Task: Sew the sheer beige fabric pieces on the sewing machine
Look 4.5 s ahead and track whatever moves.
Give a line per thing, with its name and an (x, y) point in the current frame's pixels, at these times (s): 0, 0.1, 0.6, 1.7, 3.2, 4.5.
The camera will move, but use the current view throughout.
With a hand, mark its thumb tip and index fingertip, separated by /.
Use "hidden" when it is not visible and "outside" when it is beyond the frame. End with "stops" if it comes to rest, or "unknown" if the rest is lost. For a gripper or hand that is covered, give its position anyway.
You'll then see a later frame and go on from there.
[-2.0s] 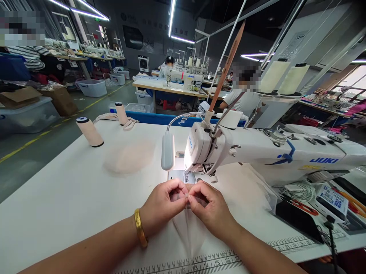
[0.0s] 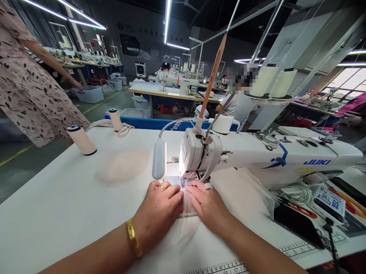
sheer beige fabric piece: (186, 212) (186, 212) (184, 210) (188, 192) (183, 192) (184, 194)
left hand: (178, 200)/(182, 203) (178, 200)/(181, 203) (184, 242)/(183, 210) (186, 197)/(183, 206) (180, 193)/(182, 201) (177, 197)/(181, 205)
right hand: (195, 194)/(184, 192) (195, 193)/(184, 190) (189, 208)/(185, 199) (198, 194)/(193, 198) (191, 196)/(187, 202) (191, 203)/(188, 205)

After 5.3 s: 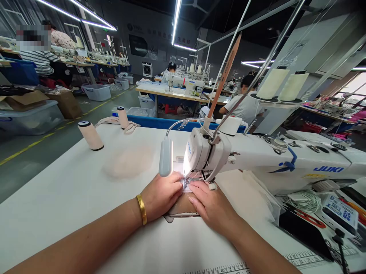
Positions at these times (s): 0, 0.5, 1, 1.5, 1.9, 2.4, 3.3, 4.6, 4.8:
sheer beige fabric piece: (185, 183) (187, 201) (189, 207) (189, 203) (189, 197) (187, 191) (186, 182) (169, 212) (175, 208)
left hand: (180, 188)/(180, 193) (178, 199)/(172, 207) (185, 201)/(186, 207) (183, 196)/(185, 203) (180, 197)/(186, 206) (179, 200)/(186, 209) (180, 186)/(183, 191) (163, 200)/(160, 200) (168, 201)/(166, 199)
right hand: (194, 195)/(188, 191) (199, 203)/(197, 209) (200, 209)/(193, 211) (202, 203)/(195, 208) (203, 204)/(191, 202) (201, 206)/(187, 204) (200, 194)/(189, 189) (184, 220)/(180, 228) (189, 214)/(189, 220)

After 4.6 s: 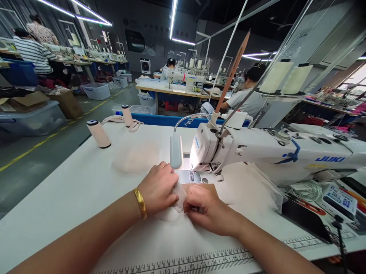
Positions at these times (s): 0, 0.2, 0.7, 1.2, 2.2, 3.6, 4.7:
sheer beige fabric piece: (178, 202) (184, 198) (186, 196) (188, 202) (189, 203) (188, 204) (190, 194)
left hand: (172, 192)/(169, 191) (177, 192)/(176, 190) (191, 192)/(186, 186) (194, 188)/(189, 193) (195, 191)/(187, 193) (189, 189)/(190, 198) (190, 205)/(186, 203)
right hand: (194, 209)/(191, 215) (198, 203)/(198, 208) (194, 193)/(196, 196) (195, 190)/(195, 189) (198, 189)/(200, 195) (200, 186)/(195, 191) (202, 191)/(195, 193)

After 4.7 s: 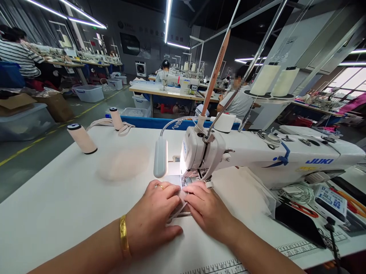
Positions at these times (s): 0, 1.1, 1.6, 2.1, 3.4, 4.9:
sheer beige fabric piece: (180, 204) (183, 198) (182, 195) (182, 191) (192, 190) (191, 186)
left hand: (179, 217)/(175, 214) (169, 205)/(183, 210) (176, 195)/(183, 203) (176, 191)/(181, 197) (172, 192)/(172, 199) (175, 203)/(177, 208)
right hand: (192, 200)/(185, 202) (197, 206)/(186, 209) (198, 200)/(184, 202) (197, 197)/(182, 198) (209, 187)/(200, 188) (195, 205)/(188, 209)

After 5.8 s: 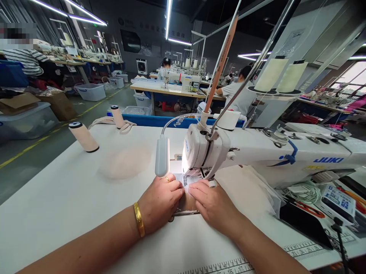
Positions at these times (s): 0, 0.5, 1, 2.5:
sheer beige fabric piece: (189, 183) (181, 178) (173, 167) (99, 205)
left hand: (177, 193)/(184, 197) (178, 170)/(177, 171) (173, 159)/(171, 161) unknown
right hand: (202, 196)/(194, 201) (201, 190)/(188, 186) (199, 194)/(185, 189) (113, 210)/(131, 205)

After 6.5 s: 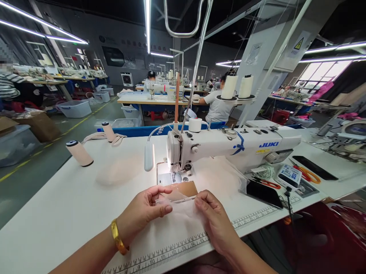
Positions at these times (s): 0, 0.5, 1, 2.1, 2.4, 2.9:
sheer beige fabric piece: (182, 211) (174, 213) (178, 207) (170, 213) (172, 214) (172, 211)
left hand: (176, 206)/(172, 193) (180, 204)/(177, 191) (173, 208)/(170, 205) (175, 190)/(168, 202) (175, 191)/(172, 197) (175, 189)/(174, 195)
right hand: (195, 198)/(199, 209) (173, 208)/(176, 205) (190, 191)/(192, 201) (173, 190)/(175, 191) (175, 190)/(178, 195) (174, 189)/(174, 190)

